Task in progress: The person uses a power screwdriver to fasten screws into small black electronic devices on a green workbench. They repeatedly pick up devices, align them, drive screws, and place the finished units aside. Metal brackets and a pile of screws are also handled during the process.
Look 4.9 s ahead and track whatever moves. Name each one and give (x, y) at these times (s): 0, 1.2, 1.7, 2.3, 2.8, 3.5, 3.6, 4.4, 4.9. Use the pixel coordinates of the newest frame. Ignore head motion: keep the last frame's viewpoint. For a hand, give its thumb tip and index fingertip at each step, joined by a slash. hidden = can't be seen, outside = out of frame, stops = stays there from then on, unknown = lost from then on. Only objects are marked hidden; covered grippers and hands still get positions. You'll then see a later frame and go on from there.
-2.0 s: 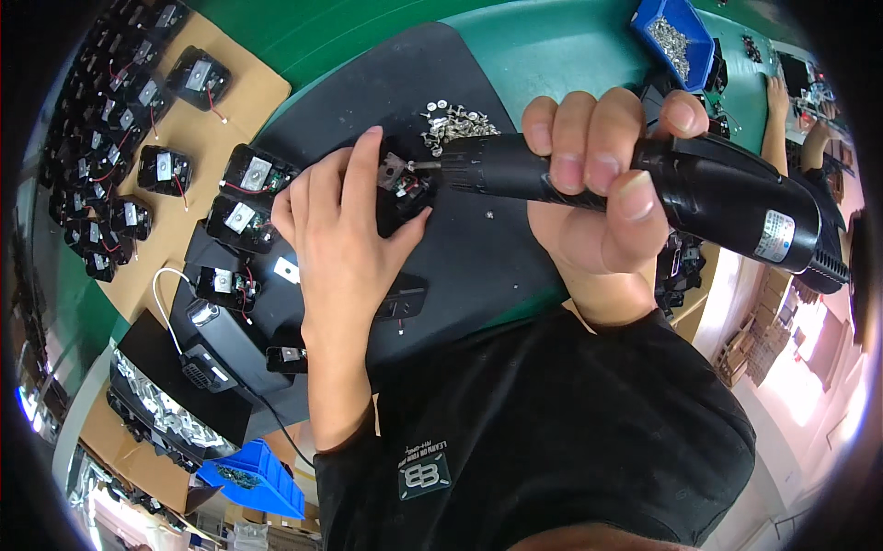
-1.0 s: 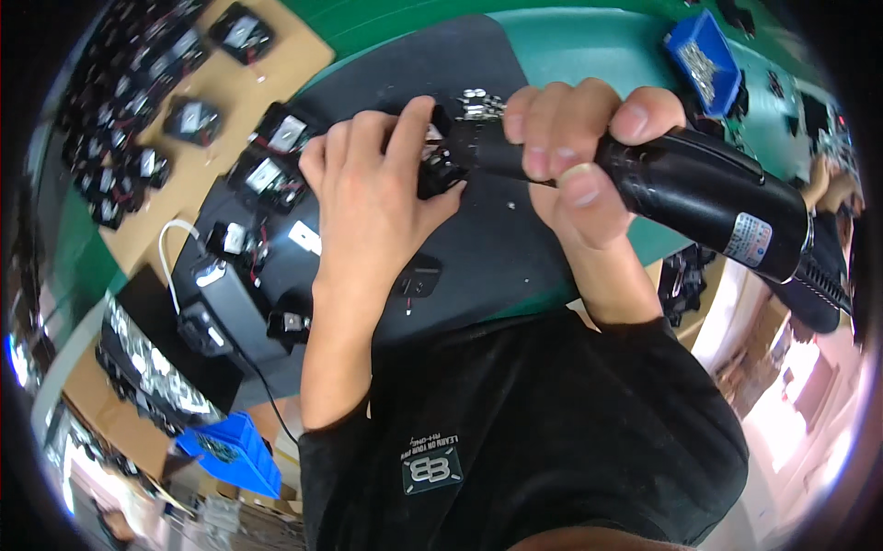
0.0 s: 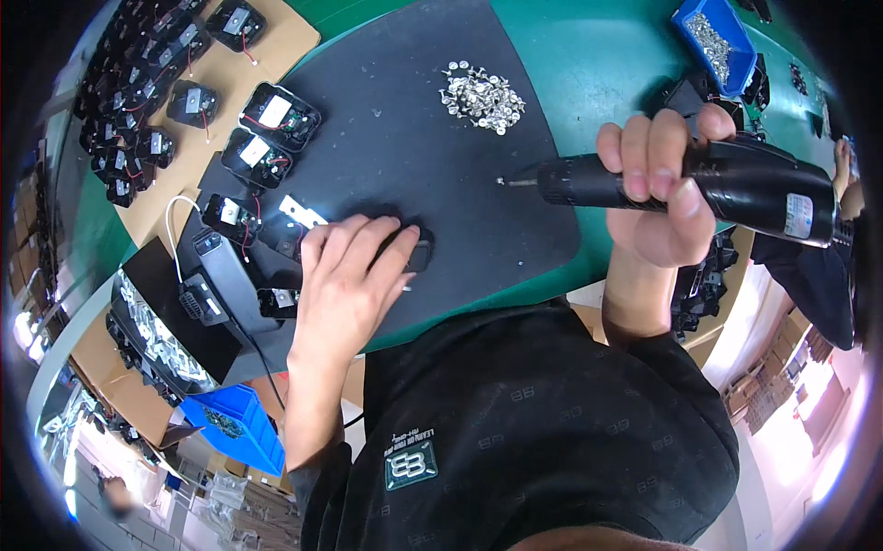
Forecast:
black power screwdriver: (683, 186) (688, 167) (770, 222) (777, 217) (788, 194) (775, 171) (767, 175) (728, 232) (704, 204)
black device housing with wires: (400, 249) (278, 288) stops
black device housing with wires: hidden hidden outside outside outside (401, 91) (396, 137) (390, 139) (390, 139)
small metal bracket: (345, 235) (345, 235) (349, 240) outside outside (387, 80) (386, 127) (392, 136) (392, 136)
small silver screw: (499, 180) (516, 180) (581, 195) hidden hidden (583, 160) (562, 158) (468, 200) (455, 193)
left hand: (402, 286)/(408, 230) (262, 309)/(247, 263) (342, 247)/(339, 233) outside outside (378, 73)/(354, 51) (376, 128)/(360, 101) (482, 206)/(472, 191) (469, 199)/(450, 185)
right hand: (677, 193)/(709, 98) (698, 180)/(714, 84) (738, 256)/(767, 192) (726, 228)/(765, 177) (749, 206)/(765, 155) (768, 186)/(779, 118) (773, 188)/(789, 114) (770, 270)/(806, 177) (753, 244)/(788, 146)

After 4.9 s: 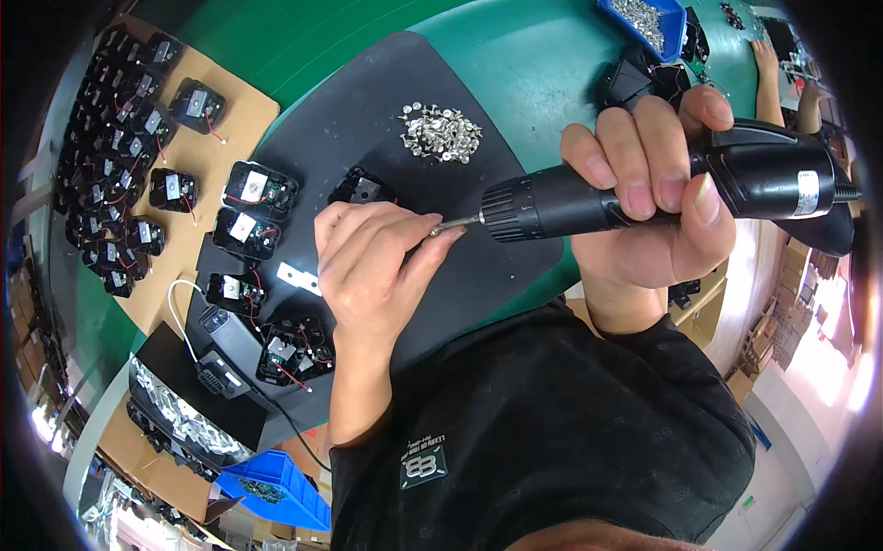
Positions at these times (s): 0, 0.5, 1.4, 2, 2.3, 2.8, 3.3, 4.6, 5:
black power screwdriver: (655, 186) (632, 179) (520, 144) (486, 149) (460, 156) (583, 153) (563, 74) (726, 157) (724, 166)
black device housing with wires: (364, 194) (364, 194) (397, 217) (400, 211) (399, 211) (350, 266) (213, 324) (212, 334) (212, 334)
small metal bracket: (366, 191) (366, 191) (387, 200) (390, 199) (391, 197) (334, 249) (206, 320) hidden hidden
small metal bracket: (310, 284) (310, 284) (310, 284) (310, 284) (310, 284) (310, 284) (310, 284) (404, 167) outside
small silver screw: (435, 230) (418, 230) (339, 197) hidden hidden hidden hidden hidden hidden
left hand: (449, 233)/(428, 225) (438, 237)/(413, 213) (410, 237)/(373, 161) (410, 242)/(378, 161) (414, 236)/(382, 160) (364, 287)/(294, 221) (237, 333)/(177, 309) (381, 177)/(379, 155) outside
right hand: (710, 208)/(723, 104) (692, 209)/(704, 90) (499, 163)/(521, 50) (495, 177)/(508, 77) (449, 218)/(480, 127) (646, 189)/(690, 89) (540, 56)/outside (720, 191)/(743, 137) (688, 201)/(725, 149)

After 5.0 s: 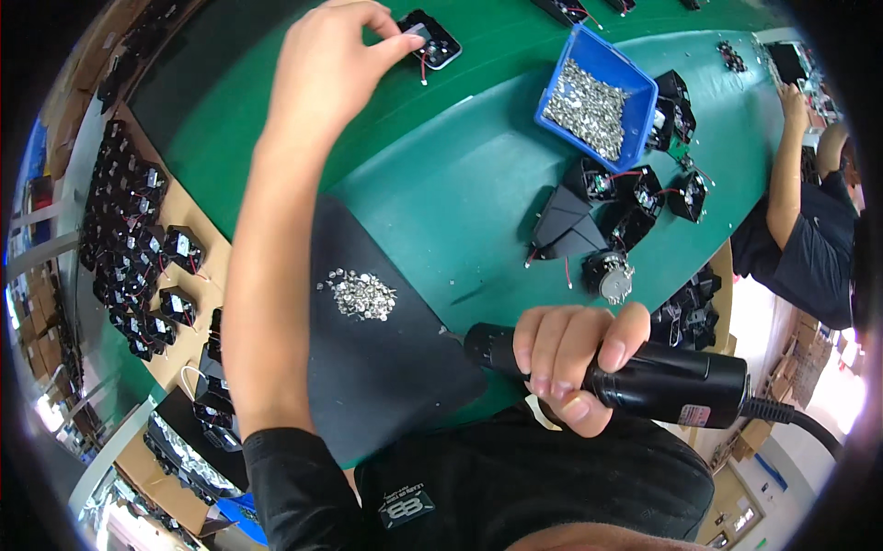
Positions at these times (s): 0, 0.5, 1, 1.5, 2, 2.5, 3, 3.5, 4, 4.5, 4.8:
black power screwdriver: (610, 369) (598, 364) (562, 361) (515, 436) (501, 475) (446, 462) (376, 428) (365, 431) (393, 459) (412, 330) (394, 296)
black device housing with wires: (429, 40) (414, 50) (315, 319) (329, 345) (329, 345) (329, 345) (356, 355) (355, 354) (319, 380) (214, 444) (238, 442)
small metal bracket: (414, 36) (415, 43) (309, 321) (311, 349) (314, 374) (314, 374) (337, 356) (339, 348) (304, 380) (210, 438) (234, 436)
small silver screw: (443, 331) (436, 331) (408, 352) (369, 399) (367, 426) (337, 421) (297, 395) hidden hidden hidden hidden
left hand: (411, 42)/(381, 36) (412, 36)/(391, 27) (303, 306)/(291, 288) (396, 386)/(375, 367) (400, 407)/(384, 396) (382, 391)/(313, 352) (373, 371)/(333, 326) (373, 370)/(336, 324) (329, 400)/(281, 358) (229, 451)/(189, 431) (256, 452)/(211, 425)
right hand: (545, 408)/(612, 353) (541, 418)/(589, 364) (556, 388)/(602, 319) (546, 473)/(596, 422) (536, 532)/(572, 505) (472, 506)/(489, 472) (369, 441)/(384, 381) (352, 434)/(368, 415) (421, 521)/(414, 525) (408, 326)/(397, 254) (353, 284)/(365, 210)

